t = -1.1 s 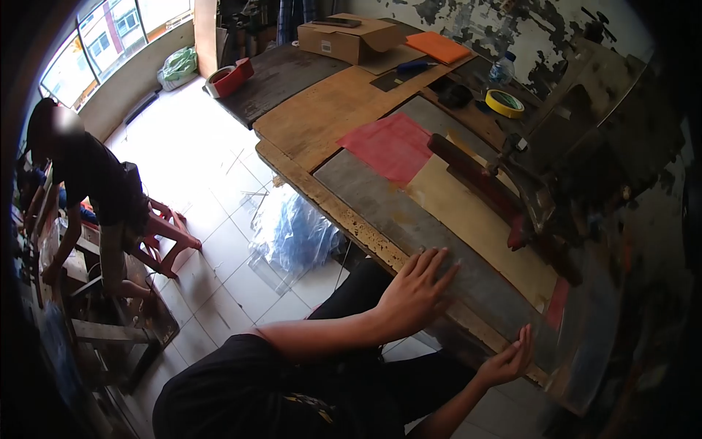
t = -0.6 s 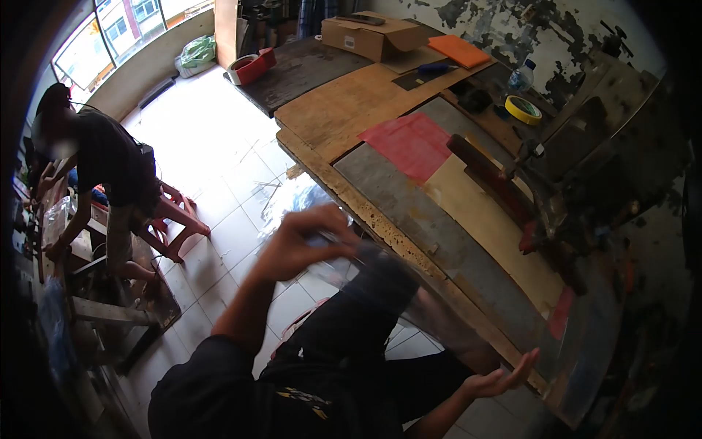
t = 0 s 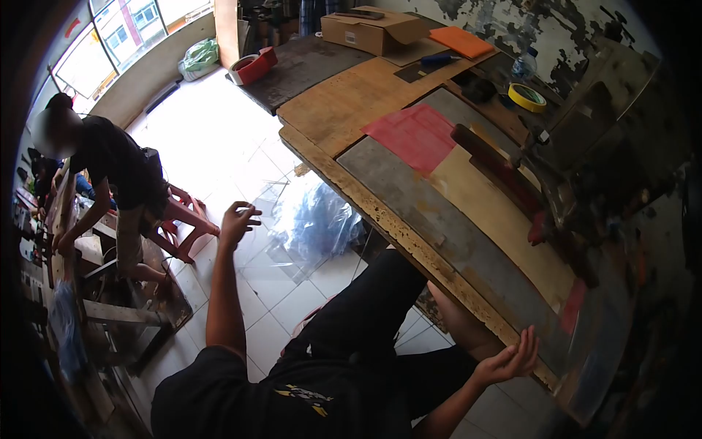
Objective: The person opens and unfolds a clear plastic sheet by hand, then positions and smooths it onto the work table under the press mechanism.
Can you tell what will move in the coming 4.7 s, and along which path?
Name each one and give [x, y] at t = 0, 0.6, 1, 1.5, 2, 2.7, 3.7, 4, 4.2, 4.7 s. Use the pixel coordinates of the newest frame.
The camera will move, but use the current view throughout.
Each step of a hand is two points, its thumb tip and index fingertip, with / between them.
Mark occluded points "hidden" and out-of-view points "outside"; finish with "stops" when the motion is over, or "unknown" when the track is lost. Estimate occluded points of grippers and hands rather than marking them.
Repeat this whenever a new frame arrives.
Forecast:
clear plastic sheet: [280, 225] [296, 197] hidden hidden hidden hidden hidden hidden hidden hidden
left hand: [253, 206]/[251, 207] [268, 190]/[266, 190] [303, 291]/[291, 284] [331, 267]/[339, 267] outside outside outside [487, 314]/[490, 303] [467, 240]/[469, 226] [466, 235]/[469, 222]
right hand: [517, 347]/[528, 331] [515, 346]/[526, 330] [516, 345]/[527, 330] [516, 345]/[527, 331] [514, 345]/[524, 332] [515, 344]/[525, 330] [515, 344]/[524, 330] [515, 344]/[525, 330] [518, 344]/[526, 331] [579, 331]/[586, 328]

